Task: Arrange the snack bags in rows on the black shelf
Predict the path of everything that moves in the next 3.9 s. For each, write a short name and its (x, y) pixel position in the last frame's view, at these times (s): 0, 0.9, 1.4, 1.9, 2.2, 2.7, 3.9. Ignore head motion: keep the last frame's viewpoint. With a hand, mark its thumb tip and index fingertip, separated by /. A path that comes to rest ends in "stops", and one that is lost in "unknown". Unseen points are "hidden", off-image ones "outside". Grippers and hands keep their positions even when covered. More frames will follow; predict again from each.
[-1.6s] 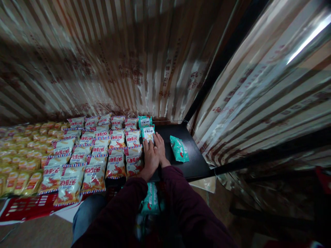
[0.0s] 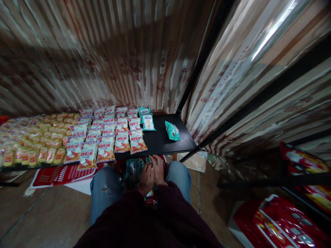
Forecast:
left hand: (151, 168)/(153, 163) (147, 171)/(142, 166) (146, 175)/(142, 169) unknown
right hand: (153, 165)/(149, 157) (149, 166)/(148, 162) (147, 168)/(148, 162) (148, 170)/(148, 163) (147, 172)/(148, 164) (148, 171)/(148, 164) (151, 166)/(147, 172)

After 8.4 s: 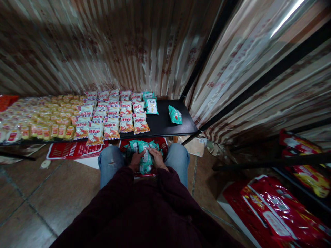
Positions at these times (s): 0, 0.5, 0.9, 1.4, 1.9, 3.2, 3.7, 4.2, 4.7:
teal and white snack bag: (145, 153) (145, 154) (144, 153) (144, 153) (144, 153) (148, 153) (146, 154) (149, 153) (152, 153)

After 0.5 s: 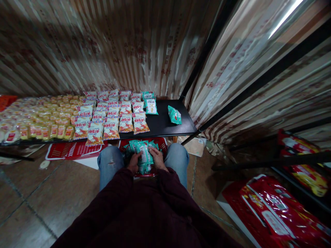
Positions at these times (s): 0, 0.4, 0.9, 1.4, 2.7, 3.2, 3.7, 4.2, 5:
teal and white snack bag: (144, 154) (144, 153) (144, 153) (144, 153) (148, 153) (146, 155) (149, 153) (152, 153) (153, 147)
left hand: (144, 152)/(143, 150) (142, 152)/(143, 150) (141, 152)/(144, 150) (142, 152)/(142, 150) (146, 149)/(147, 148) (148, 152)/(143, 149) (145, 150)/(144, 149) (146, 149)/(148, 148) (149, 144)/(148, 141)

